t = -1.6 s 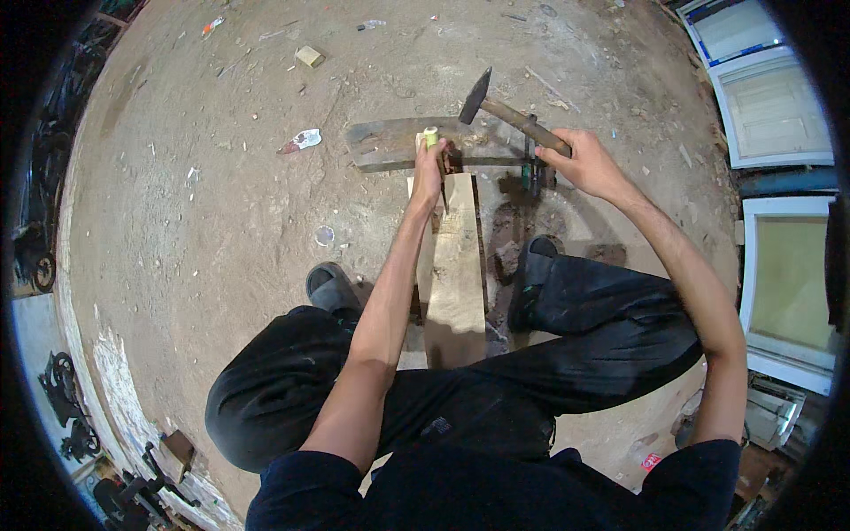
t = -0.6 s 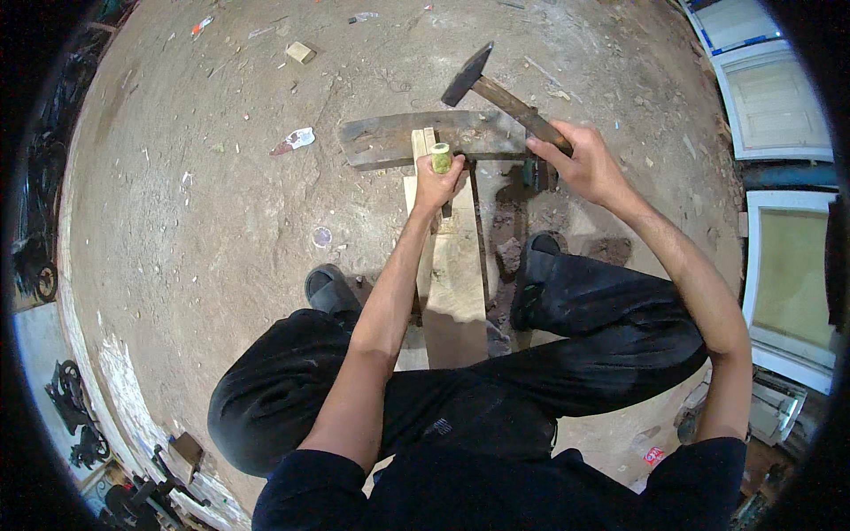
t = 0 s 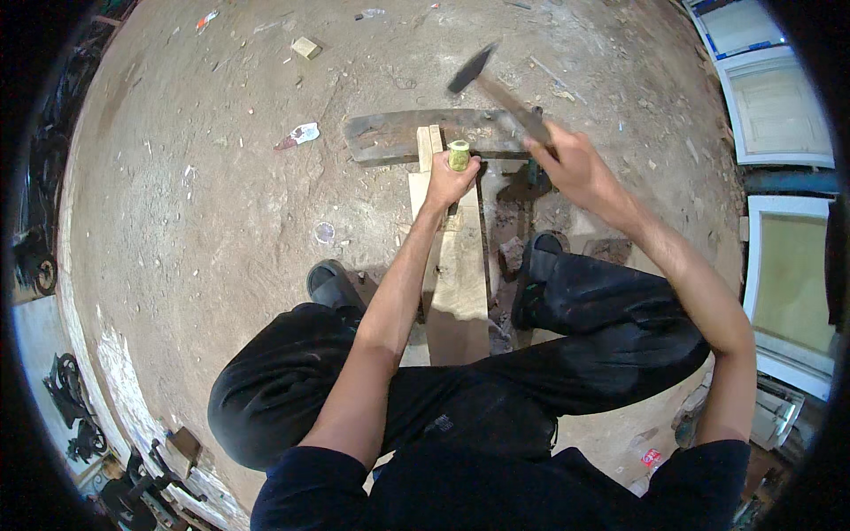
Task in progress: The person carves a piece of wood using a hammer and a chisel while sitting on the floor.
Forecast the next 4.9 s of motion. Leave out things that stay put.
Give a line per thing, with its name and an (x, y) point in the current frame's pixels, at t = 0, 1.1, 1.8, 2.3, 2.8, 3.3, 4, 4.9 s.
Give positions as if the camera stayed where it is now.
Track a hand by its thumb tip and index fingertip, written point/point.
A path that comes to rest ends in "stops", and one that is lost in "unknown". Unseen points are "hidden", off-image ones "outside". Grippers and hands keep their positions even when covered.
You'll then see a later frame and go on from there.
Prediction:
wooden-handled hammer: (506, 101) (532, 88) (510, 98) (528, 88) (504, 155) (527, 89) (523, 108) (478, 129)
left hand: (479, 160)/(472, 173) (482, 160)/(476, 175) (478, 163)/(472, 175) (476, 162)/(469, 176) (477, 171)/(472, 184) (461, 148)/(460, 161) (471, 157)/(466, 165) (458, 153)/(456, 163)
right hand: (528, 149)/(542, 147) (536, 130)/(543, 133) (534, 139)/(545, 142) (538, 141)/(544, 144) (525, 182)/(536, 180) (545, 131)/(555, 146) (538, 146)/(541, 135) (483, 141)/(493, 133)

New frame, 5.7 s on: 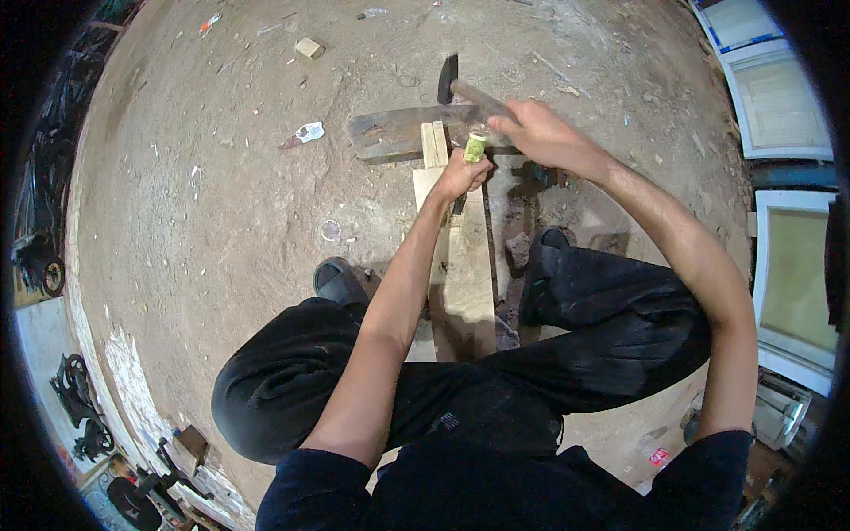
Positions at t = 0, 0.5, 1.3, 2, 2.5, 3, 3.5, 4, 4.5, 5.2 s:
wooden-handled hammer: (485, 102) (522, 95) (625, 136) (607, 217) (583, 222) (592, 221) (574, 223) (576, 225) (616, 227) (608, 232)
chisel with yellow-green handle: (467, 171) (470, 170) (508, 201) (509, 206) (505, 208) (504, 209) (506, 206) (505, 207) (508, 210) (506, 222)
left hand: (491, 163)/(484, 167) (496, 158)/(489, 166) (530, 206)/(522, 199) (531, 209)/(527, 200) (530, 212)/(523, 199) (527, 212)/(522, 198) (525, 213)/(522, 199) (525, 214)/(525, 203) (531, 220)/(527, 208) (530, 232)/(526, 222)
right hand: (490, 119)/(507, 121) (528, 118)/(537, 129) (622, 155)/(614, 157) (605, 212)/(594, 226) (585, 217)/(579, 234) (598, 213)/(588, 229) (581, 216)/(576, 234) (580, 218)/(576, 236) (620, 220)/(605, 231) (613, 222)/(602, 225)

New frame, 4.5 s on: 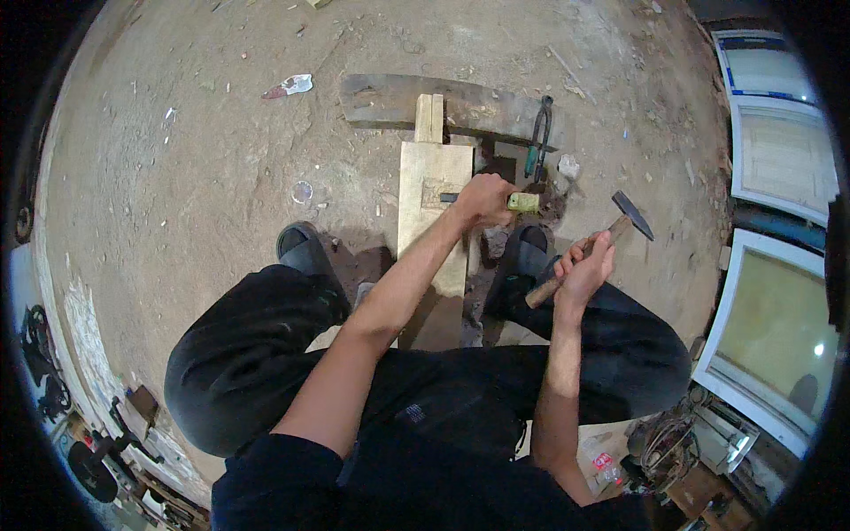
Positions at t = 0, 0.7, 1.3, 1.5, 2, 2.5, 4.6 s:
wooden-handled hammer: (603, 240) (595, 245) (564, 252) (540, 251) (571, 251) (573, 254) (570, 264)
right hand: (609, 234)/(591, 242) (603, 236)/(590, 236) (567, 239)/(563, 240) (538, 245)/(535, 246) (576, 233)/(568, 239) (586, 239)/(575, 236) (569, 243)/(561, 247)

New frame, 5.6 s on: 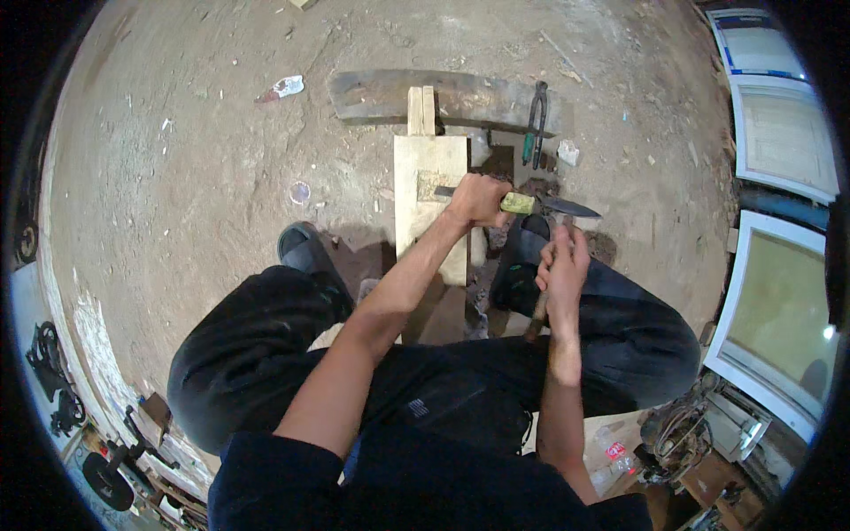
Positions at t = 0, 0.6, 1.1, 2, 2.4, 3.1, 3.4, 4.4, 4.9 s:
wooden-handled hammer: (558, 243) (584, 244) (589, 242) (556, 240) (559, 246) (554, 241) (552, 241) (561, 239) (563, 241)
right hand: (568, 227)/(561, 243) (591, 223)/(584, 233) (598, 216)/(584, 220) (561, 215)/(553, 226) (571, 216)/(560, 227) (570, 212)/(559, 220) (568, 211)/(557, 219) (580, 208)/(566, 219) (583, 211)/(567, 217)

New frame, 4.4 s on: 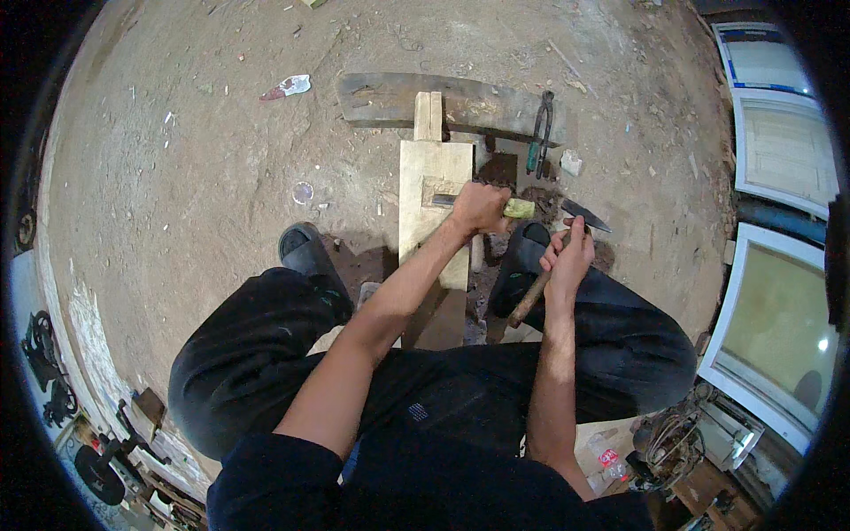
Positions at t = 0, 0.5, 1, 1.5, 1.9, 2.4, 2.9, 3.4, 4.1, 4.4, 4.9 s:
wooden-handled hammer: (562, 248) (563, 251) (562, 246) (570, 248) (562, 255) (559, 262) (556, 195) (575, 78) (567, 79) (593, 38) (528, 100)
chisel with yellow-green handle: (485, 204) (488, 208) (487, 204) (486, 205) (486, 205) (485, 206) (490, 212) (489, 220) stops
left hand: (503, 220)/(500, 204) (508, 221)/(503, 206) (508, 219)/(504, 204) (503, 219)/(501, 204) (503, 217)/(502, 204) (503, 217)/(502, 204) (509, 229)/(505, 213) (506, 239)/(505, 221) stops
right hand: (581, 218)/(567, 228) (584, 221)/(568, 226) (567, 214)/(557, 230) (629, 233)/(582, 202) (614, 226)/(565, 204) (606, 235)/(565, 212) (564, 154)/(539, 169) (513, 116)/(537, 93) (611, 85)/(603, 73) (658, 49)/(641, 26) (566, 100)/(561, 92)

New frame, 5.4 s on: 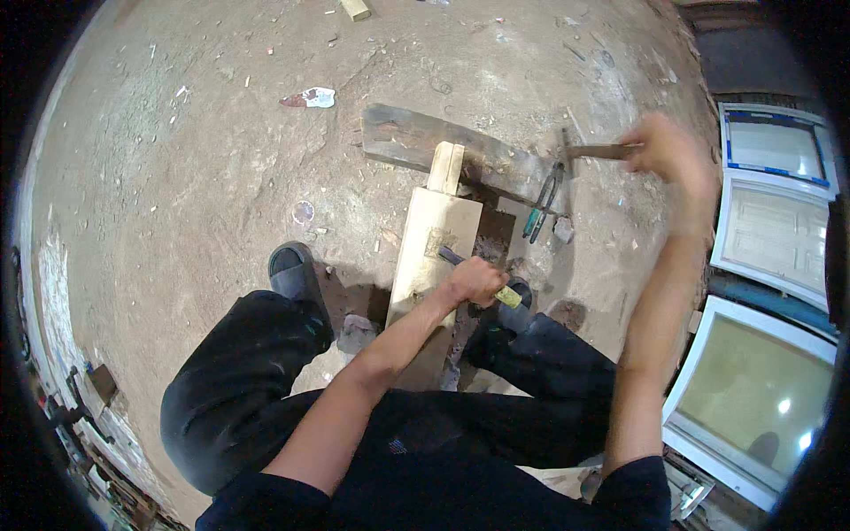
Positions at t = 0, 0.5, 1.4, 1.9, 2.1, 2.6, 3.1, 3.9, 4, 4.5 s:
wooden-handled hammer: (598, 151) (551, 182) (607, 311) (590, 312) (519, 306) (556, 315) (564, 320) stops
chisel with yellow-green handle: (481, 276) (492, 277) (489, 270) (492, 261) stops
left hand: (491, 300)/(496, 281) (502, 299)/(508, 282) (503, 287)/(507, 270) (513, 277)/(510, 260) stops
right hand: (634, 166)/(629, 149) (569, 200)/(581, 190) (594, 322)/(576, 323) (591, 309)/(580, 316) (515, 311)/(513, 312) (559, 304)/(559, 297) (588, 313)/(583, 277) (598, 306)/(573, 289) (598, 307)/(574, 292) (585, 306)/(589, 291)

